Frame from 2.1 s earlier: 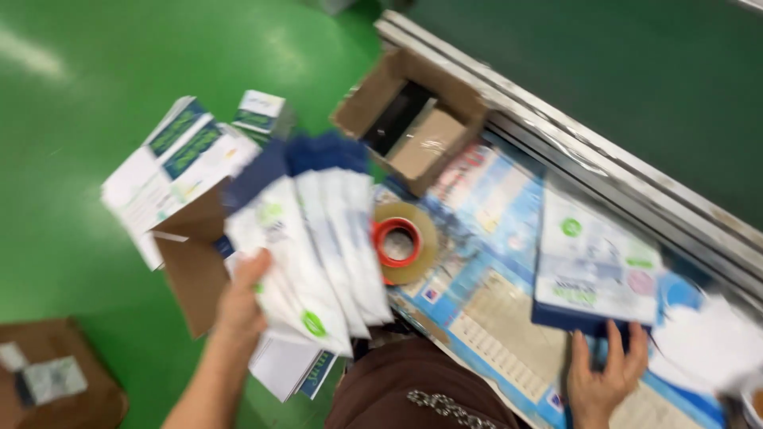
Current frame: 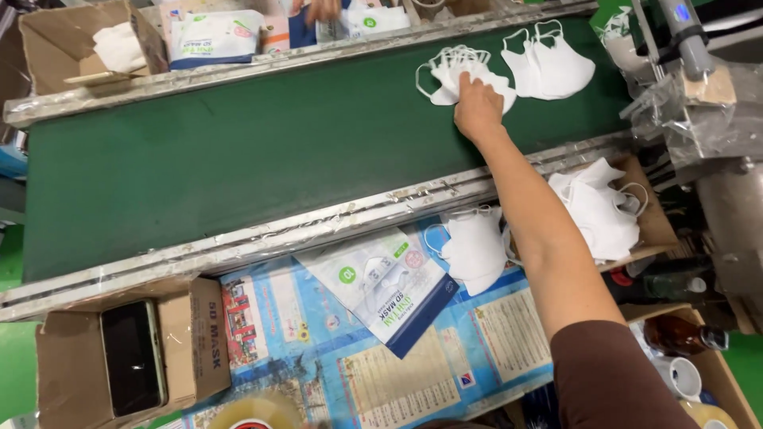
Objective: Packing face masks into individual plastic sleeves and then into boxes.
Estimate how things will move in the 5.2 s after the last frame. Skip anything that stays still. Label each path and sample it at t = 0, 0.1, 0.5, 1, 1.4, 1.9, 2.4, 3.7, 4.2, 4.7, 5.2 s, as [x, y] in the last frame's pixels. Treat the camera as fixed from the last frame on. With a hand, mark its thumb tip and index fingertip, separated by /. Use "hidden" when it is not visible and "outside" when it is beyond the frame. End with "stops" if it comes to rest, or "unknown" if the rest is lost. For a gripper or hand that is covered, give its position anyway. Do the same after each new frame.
stack of white face masks: [467, 81] [442, 94] [400, 369] [414, 394] [423, 428] [479, 301] [477, 307] [469, 320] hidden hidden hidden
white and navy mask pouch: [384, 286] [384, 286] [384, 286] [384, 286] [384, 286] [378, 289] [377, 273] [380, 344] [450, 354] [454, 372] [452, 410]
right hand: [462, 107]/[469, 80] [461, 109]/[455, 87] [426, 424]/[404, 356] [445, 420]/[439, 387] [432, 407]/[424, 372] [454, 357]/[439, 318] [449, 312]/[452, 277] [495, 337]/[488, 321] [514, 320]/[506, 309] [496, 334]/[478, 301] [482, 369]/[473, 347]

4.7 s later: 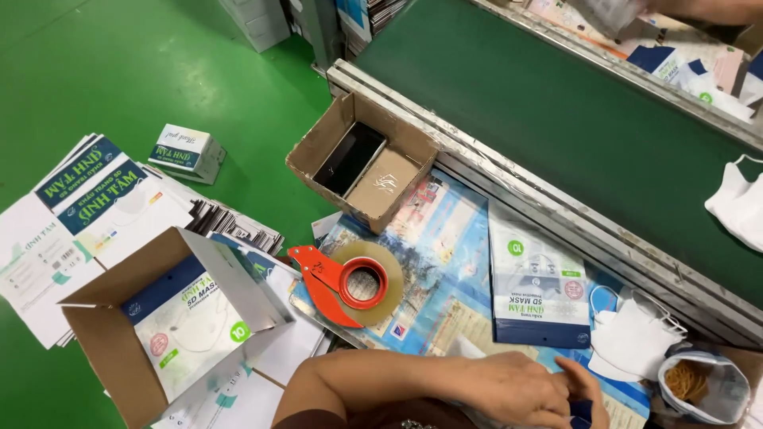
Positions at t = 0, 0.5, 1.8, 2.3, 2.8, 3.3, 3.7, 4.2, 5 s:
white printed mask carton: [173, 322] [173, 322] [173, 322] [178, 313] [184, 303] [211, 343] [208, 343] [199, 347] [218, 343]
red tape dispenser with tape roll: [352, 285] [352, 285] [352, 285] [352, 285] [352, 285] [352, 285] [342, 275] [350, 273] [332, 275]
white and navy mask pouch: [519, 379] [510, 394] [442, 230] [437, 220] stops
left hand: outside/[556, 424] [564, 399]/[555, 385] [440, 243]/[442, 205] [452, 288]/[451, 268] [177, 253]/[128, 221] [160, 337]/[134, 316] [214, 380]/[186, 322] [49, 362]/[66, 343] [181, 293]/[164, 320]
right hand: [562, 398]/[566, 364] [551, 399]/[558, 378] [548, 347]/[563, 322] [582, 213]/[620, 178] [397, 370]/[389, 354] [223, 394]/[199, 362] [304, 249]/[313, 266] [232, 379]/[211, 339] [348, 306]/[350, 279]

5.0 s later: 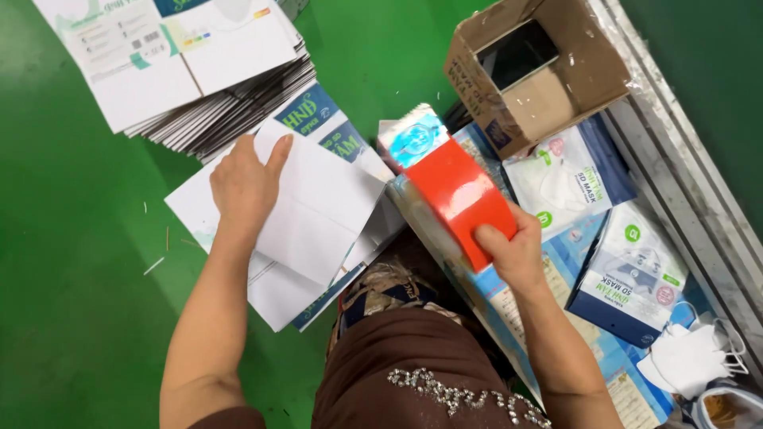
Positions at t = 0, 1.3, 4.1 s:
white printed mask carton: [304, 209] [270, 215] hidden
red tape dispenser with tape roll: [455, 191] [309, 211] [492, 197]
left hand: [290, 142]/[259, 162] [208, 138]/[214, 142] [472, 243]/[479, 227]
right hand: [472, 230]/[473, 202] [311, 221]/[325, 173] outside

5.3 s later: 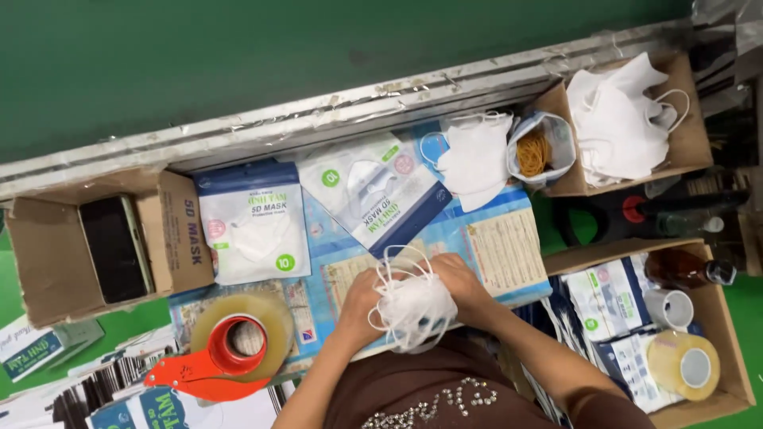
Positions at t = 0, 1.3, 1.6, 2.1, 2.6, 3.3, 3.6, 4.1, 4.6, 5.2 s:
stack of white face masks: [412, 304] [445, 227] [468, 228] hidden hidden hidden hidden hidden hidden hidden
white and navy mask pouch: [376, 194] [377, 182] [368, 216] [417, 275] [409, 285] [401, 283] [373, 273] [260, 217] [236, 226] [236, 226]
white printed mask carton: [179, 411] [179, 411] [179, 411] [179, 411] [179, 411] [179, 411] [179, 411] [179, 411] [179, 411] outside
left hand: [405, 305]/[408, 277] [396, 222]/[395, 210] [420, 250]/[415, 237] [447, 315]/[443, 288] [407, 285]/[405, 269] [374, 258]/[367, 255] [350, 256]/[338, 231] [248, 213]/[215, 187] outside outside
right hand: [420, 298]/[413, 263] [424, 241]/[421, 231] [430, 252]/[422, 239] [443, 288]/[441, 277] [432, 275]/[428, 256] [422, 296]/[431, 290] [422, 269]/[426, 273] [373, 314]/[370, 301] [320, 421]/[302, 410] outside/[288, 415]

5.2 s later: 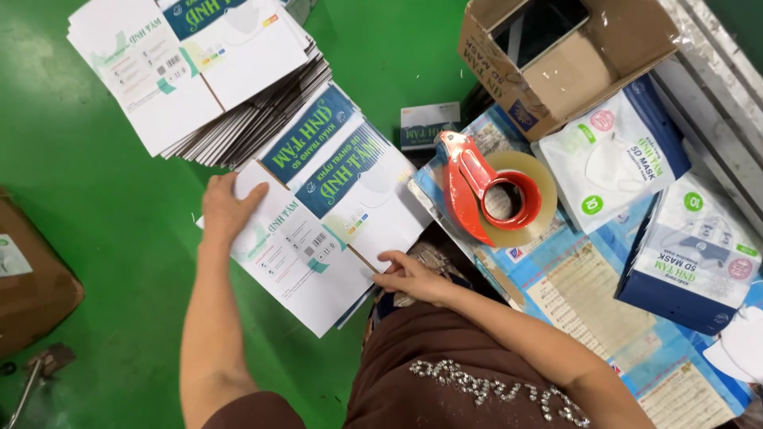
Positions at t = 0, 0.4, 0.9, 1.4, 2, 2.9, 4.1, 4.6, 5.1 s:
red tape dispenser with tape roll: [495, 194] [495, 194] [495, 194] [495, 194] [495, 194] [495, 179] [317, 215] [260, 197] [297, 202]
white printed mask carton: [316, 226] [267, 213] [373, 228] [319, 242] [309, 246] [318, 191] [276, 247] [317, 212] [308, 200]
left hand: [262, 189]/[233, 177] [192, 296]/[190, 270] [320, 278]/[330, 237] [293, 295]/[296, 218] [244, 213]/[223, 170] [267, 116]/[245, 151] [193, 148]/[211, 153] [244, 164]/[249, 160] [253, 194]/[253, 167]
right hand: [378, 280]/[378, 260] [356, 252]/[356, 214] [387, 188]/[420, 82] [419, 192]/[378, 130] [333, 261]/[321, 203] [465, 220]/[498, 170] [375, 260]/[361, 187] [268, 199]/[280, 145] [311, 198]/[322, 139]

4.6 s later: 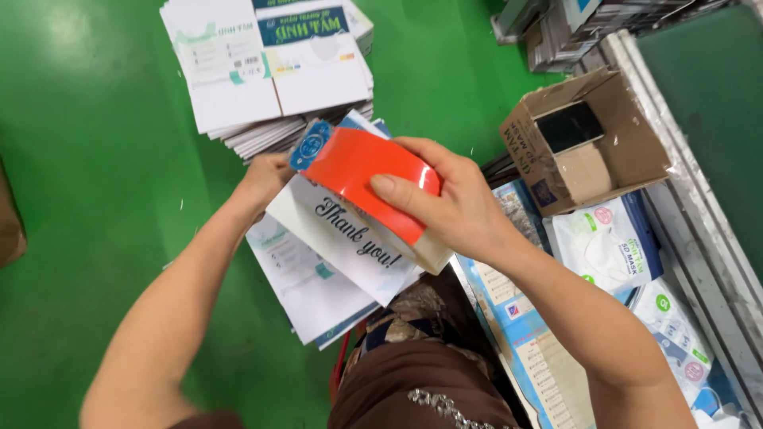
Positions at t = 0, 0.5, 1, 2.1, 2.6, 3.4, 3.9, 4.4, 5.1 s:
red tape dispenser with tape roll: [370, 188] [403, 202] [493, 271] [527, 238] [551, 260] hidden hidden hidden hidden
white printed mask carton: [352, 226] [365, 210] [356, 201] [422, 189] [541, 268] hidden hidden hidden hidden
left hand: [300, 165]/[302, 163] [316, 191]/[320, 169] [310, 192]/[305, 178] unknown
right hand: [381, 191]/[385, 155] [421, 199]/[420, 161] [456, 314]/[461, 266] [397, 280]/[400, 264] [530, 322]/[570, 283] outside outside outside outside

